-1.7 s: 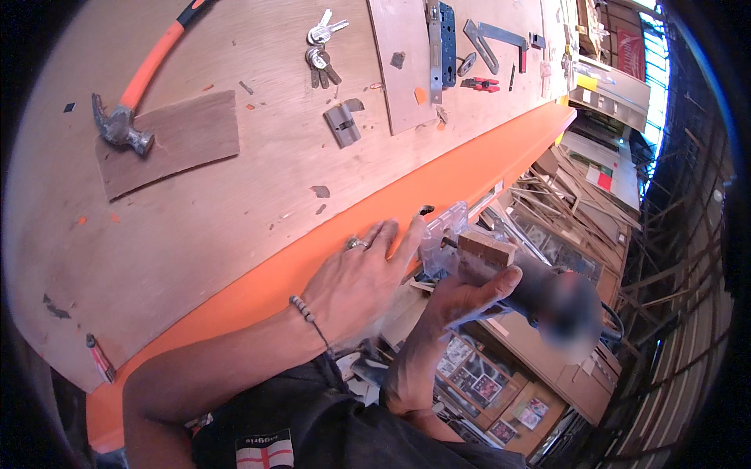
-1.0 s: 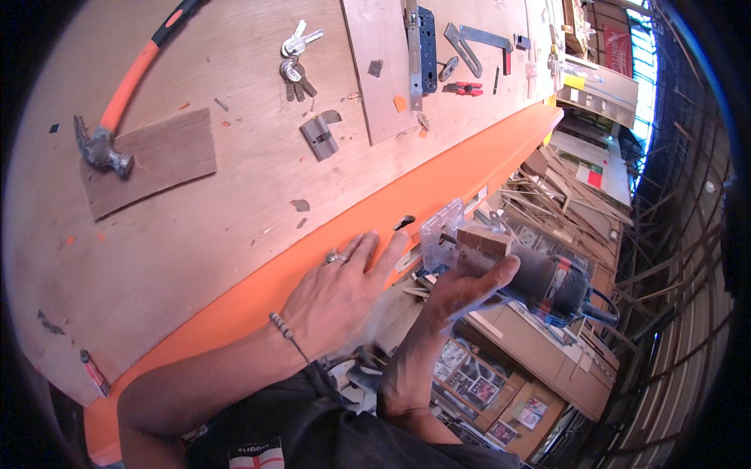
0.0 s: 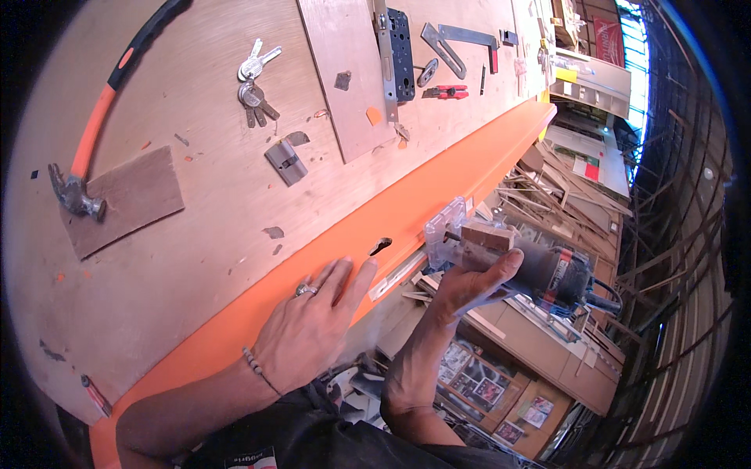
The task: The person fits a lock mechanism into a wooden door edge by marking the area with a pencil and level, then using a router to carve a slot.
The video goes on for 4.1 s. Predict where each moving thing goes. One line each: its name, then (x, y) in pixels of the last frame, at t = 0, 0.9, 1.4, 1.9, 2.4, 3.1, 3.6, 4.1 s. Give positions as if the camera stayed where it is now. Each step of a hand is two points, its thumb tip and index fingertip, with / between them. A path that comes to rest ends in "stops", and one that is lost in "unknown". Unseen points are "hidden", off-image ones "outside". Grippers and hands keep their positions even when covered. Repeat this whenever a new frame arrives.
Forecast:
handheld trim router with clear base: (520, 260) (528, 243) (530, 240) (532, 237) (533, 235) (531, 235) (522, 251) (501, 273)
left hand: (337, 318)/(366, 260) (336, 324)/(362, 263) (335, 326)/(361, 268) (338, 331)/(361, 270) (334, 332)/(360, 272) (336, 337)/(358, 268) (328, 331)/(358, 262) (329, 331)/(360, 256)
right hand: (516, 255)/(537, 246) (528, 233)/(539, 229) (531, 232)/(538, 226) (532, 230)/(543, 223) (536, 228)/(543, 219) (529, 226)/(537, 222) (517, 238)/(523, 228) (491, 261)/(501, 244)

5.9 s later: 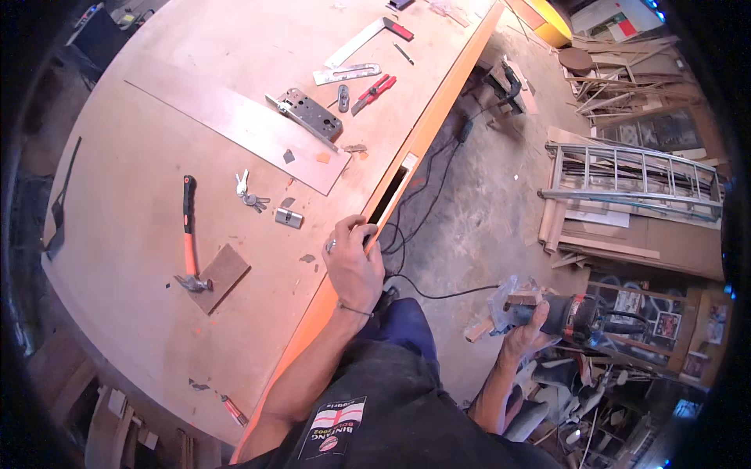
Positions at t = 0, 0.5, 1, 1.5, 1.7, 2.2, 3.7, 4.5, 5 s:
handheld trim router with clear base: (549, 313) (567, 261) (582, 237) (588, 215) (590, 199) (583, 173) (585, 187) (575, 182) (571, 180)
left hand: (375, 243)/(376, 229) (382, 208)/(379, 203) (349, 231)/(345, 230) (354, 243)/(351, 244) (360, 250)/(353, 254) (370, 259)/(355, 267) (400, 201)/(393, 204) (408, 160)/(403, 158) (381, 174)/(371, 177)
right hand: (542, 301)/(562, 293) (559, 253)/(568, 244) (575, 228)/(577, 225) (585, 202)/(592, 202) (587, 185)/(594, 184) (579, 158)/(585, 156) (557, 166)/(566, 165) (539, 133)/(536, 138) (568, 171)/(563, 173)

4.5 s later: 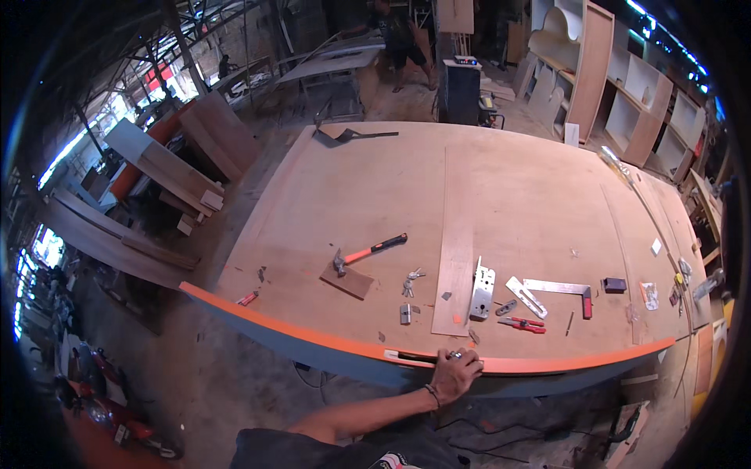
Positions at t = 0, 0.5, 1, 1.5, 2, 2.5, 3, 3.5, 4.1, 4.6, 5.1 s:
handheld trim router with clear base: outside outside outside outside outside outside outside outside outside (492, 457) (491, 456)
left hand: (480, 373)/(480, 368) (461, 361)/(455, 355) (446, 361)/(437, 351) (434, 356)/(426, 346) (441, 359)/(434, 351) outside outside (499, 388)/(514, 362) (400, 285)/(402, 274) (420, 305)/(422, 291) (420, 320)/(423, 306)
right hand: (569, 457)/(564, 461) outside outside outside outside outside outside outside outside (490, 457)/(486, 455) (488, 458)/(486, 454)

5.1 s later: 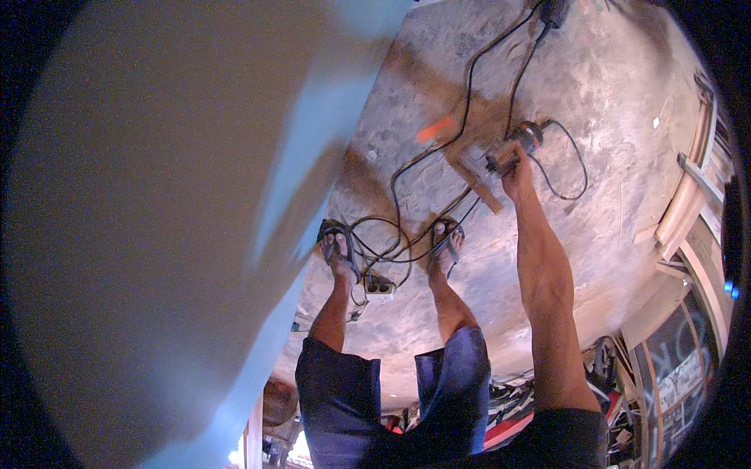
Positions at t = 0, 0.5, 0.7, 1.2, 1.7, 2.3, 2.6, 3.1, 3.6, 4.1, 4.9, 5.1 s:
handheld trim router with clear base: (516, 145) (503, 158) (503, 158) (503, 158) hidden hidden hidden hidden hidden hidden hidden hidden
metal mortise lock body: (69, 387) (69, 387) (69, 387) (69, 387) (66, 370) hidden outside outside stops
right hand: (516, 142)/(505, 138) (515, 265)/(522, 260) (526, 313)/(543, 299) unknown

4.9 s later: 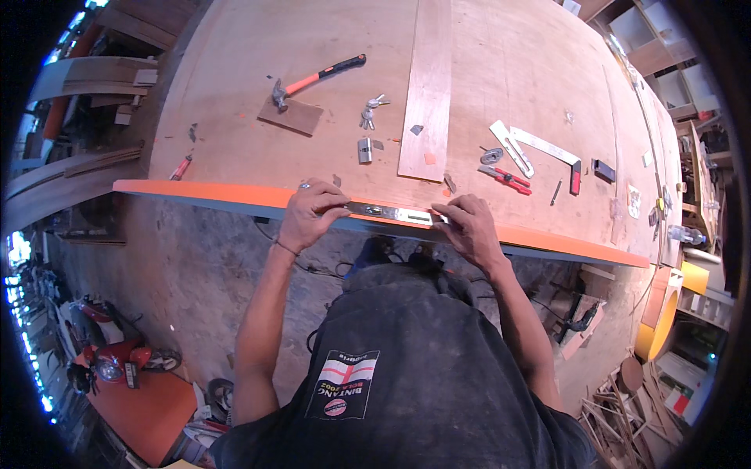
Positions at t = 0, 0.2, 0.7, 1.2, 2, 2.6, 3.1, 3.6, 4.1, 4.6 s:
metal mortise lock body: (393, 215) (401, 215) (406, 215) (406, 215) (407, 212) (403, 209) (410, 206) (413, 215) (396, 215) (393, 213)
left hand: (344, 213)/(344, 201) (345, 213)/(345, 201) (347, 219)/(344, 201) (344, 222)/(344, 203) (339, 221)/(339, 205) (335, 230)/(335, 214) (388, 235)/(384, 217) (403, 224)/(399, 214) (367, 216)/(363, 205) (379, 217)/(376, 205)
right hand: (438, 225)/(436, 211) (462, 231)/(462, 218) (463, 238)/(465, 220) (460, 238)/(462, 221) (457, 241)/(465, 224) (456, 249)/(465, 229) (457, 242)/(466, 227) (457, 235)/(464, 221) (418, 225)/(421, 213) (414, 223)/(415, 212)

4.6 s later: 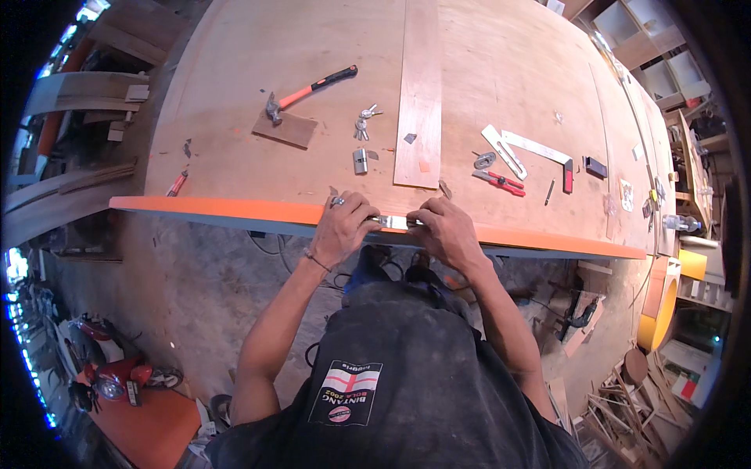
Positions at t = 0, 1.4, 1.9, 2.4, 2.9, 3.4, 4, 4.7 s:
metal mortise lock body: (393, 222) (391, 222) (406, 225) (407, 230) (403, 237) (405, 237) (403, 234) (399, 233)
left hand: (379, 226)/(375, 214) (378, 227)/(375, 211) (375, 229)/(374, 215) (376, 236)/(374, 217) (373, 246)/(369, 229) (371, 247)/(370, 232) (373, 239)/(372, 226) (336, 231)/(337, 219)
right hand: (414, 230)/(414, 219) (411, 223)/(415, 213) (410, 214)/(408, 209) (407, 219)/(408, 214) (401, 223)/(403, 219) (397, 214)/(390, 210) (402, 216)/(403, 216) (404, 218)/(403, 214)

